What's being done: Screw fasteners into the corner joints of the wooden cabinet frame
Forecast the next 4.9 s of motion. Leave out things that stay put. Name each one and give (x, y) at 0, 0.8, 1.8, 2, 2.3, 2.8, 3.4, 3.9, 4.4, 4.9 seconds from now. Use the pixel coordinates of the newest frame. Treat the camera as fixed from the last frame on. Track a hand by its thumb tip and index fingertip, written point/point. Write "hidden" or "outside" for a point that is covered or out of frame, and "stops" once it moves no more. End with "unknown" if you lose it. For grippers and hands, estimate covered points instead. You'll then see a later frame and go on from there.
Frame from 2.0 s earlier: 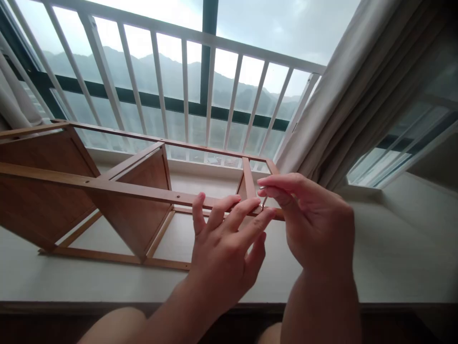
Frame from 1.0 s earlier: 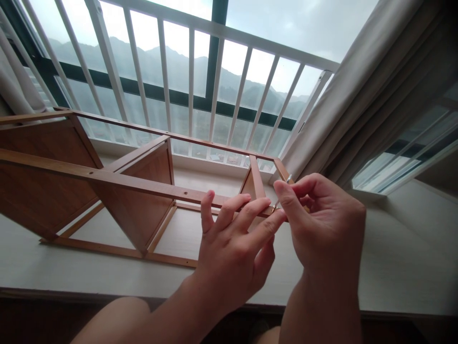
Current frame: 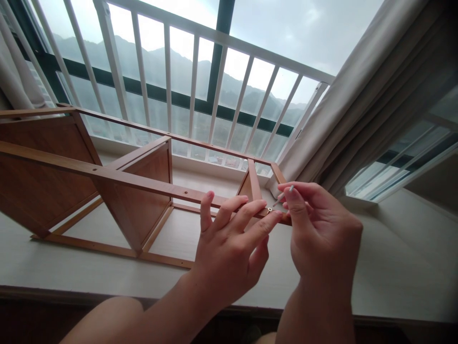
right hand: (289, 192)/(282, 189) (281, 197)/(275, 198) (295, 191)/(284, 192) (285, 197)/(279, 198) (278, 200)/(275, 201) (275, 196)/(280, 204) (282, 197)/(278, 199) (280, 197)/(274, 200) (274, 197)/(278, 203) (281, 193)/(283, 202)

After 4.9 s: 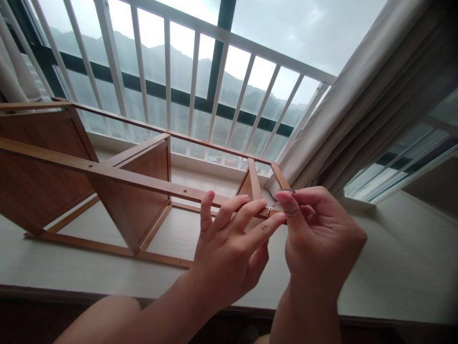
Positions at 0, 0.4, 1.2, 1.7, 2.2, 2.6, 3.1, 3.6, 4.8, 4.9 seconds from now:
silver hex key: (283, 196) (283, 194) (284, 195) (283, 196) (283, 191) (295, 187) (302, 193) (299, 192) (317, 197) (315, 198)
left hand: (265, 238)/(284, 217) (264, 239)/(282, 217) (265, 237)/(281, 216) (266, 237)/(281, 216) (263, 239)/(282, 219) (290, 198)/(266, 212) (313, 189)/(283, 212) (294, 181)/(293, 195) (353, 202)/(288, 195) (351, 205)/(287, 204)
right hand: (283, 193)/(285, 202) (282, 196)/(278, 198) (278, 200)/(277, 203) (276, 201)/(275, 204) (272, 196)/(278, 204) (284, 194)/(285, 206) (290, 197)/(286, 208) (292, 208)/(289, 206) (293, 210)/(285, 211) (292, 210)/(285, 212)

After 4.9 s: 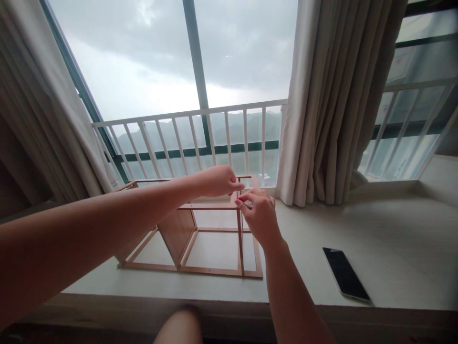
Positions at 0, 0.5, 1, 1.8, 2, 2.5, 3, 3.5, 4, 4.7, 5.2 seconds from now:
left hand: (251, 189)/(231, 198) (235, 189)/(236, 194) (241, 189)/(232, 196) (240, 191)/(235, 196) (237, 190)/(238, 196) (241, 191)/(229, 199) (246, 190)/(231, 194) (236, 191)/(235, 197) (248, 192)/(224, 196) (247, 186)/(229, 192) (236, 192)/(235, 196)
right hand: (238, 201)/(237, 203) (237, 201)/(237, 202) (236, 201)/(238, 204) (238, 201)/(239, 203) (238, 200)/(238, 201) (237, 201)/(237, 203) (239, 201)/(238, 203) (246, 198)/(244, 201) (226, 296)/(224, 301) (212, 303)/(208, 304) (212, 304)/(209, 306)

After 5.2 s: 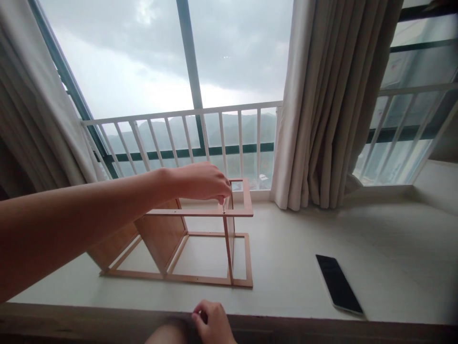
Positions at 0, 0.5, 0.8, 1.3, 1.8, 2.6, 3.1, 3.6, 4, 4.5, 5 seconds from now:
left hand: (220, 199)/(219, 204) (233, 202)/(209, 206) (226, 200)/(225, 205) (236, 200)/(213, 206) (226, 202)/(213, 206) (214, 204)/(211, 208) (228, 200)/(209, 205) (226, 200)/(218, 206) (226, 200)/(219, 203) (226, 202)/(218, 209) (222, 200)/(217, 211)
right hand: (196, 320)/(193, 322) (195, 324)/(192, 325) (195, 327)/(190, 327) (195, 328)/(190, 329) (194, 332)/(189, 333) (195, 334)/(190, 336) (193, 337)/(188, 337) (192, 336)/(188, 338) (192, 339)/(188, 340) stops

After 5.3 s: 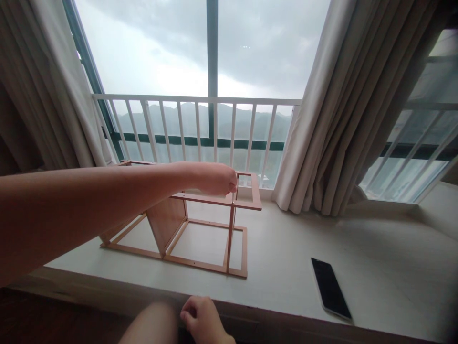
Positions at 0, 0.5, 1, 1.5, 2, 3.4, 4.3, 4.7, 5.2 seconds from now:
left hand: (231, 189)/(226, 199) (241, 192)/(225, 193) (241, 191)/(227, 193) (237, 191)/(228, 195) (221, 193)/(223, 195) (229, 192)/(224, 197) (240, 190)/(227, 193) (240, 187)/(228, 195) (228, 201)/(226, 199)

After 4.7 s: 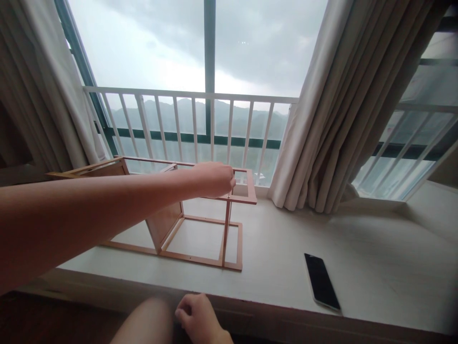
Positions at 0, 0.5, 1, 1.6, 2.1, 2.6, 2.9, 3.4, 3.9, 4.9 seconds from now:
wooden shelf cabinet frame: (162, 212) (162, 212) (162, 212) (162, 212) (162, 212) (174, 214) (178, 215) (195, 217) stops
silver hex key: (230, 189) (229, 187) (229, 187) (229, 180) (166, 162) (167, 173) (167, 180) (148, 204) outside outside
left hand: (236, 184)/(224, 192) (224, 198)/(222, 196) (222, 190)/(223, 195) (229, 175)/(218, 186) (157, 166)/(156, 170) unknown
right hand: (180, 315)/(175, 317) (180, 316)/(176, 318) (180, 317)/(176, 318) (179, 316)/(175, 318) (181, 318)/(176, 323) (179, 320)/(174, 323) (178, 321)/(172, 325) (173, 315)/(169, 322) outside (130, 332)/(141, 322)

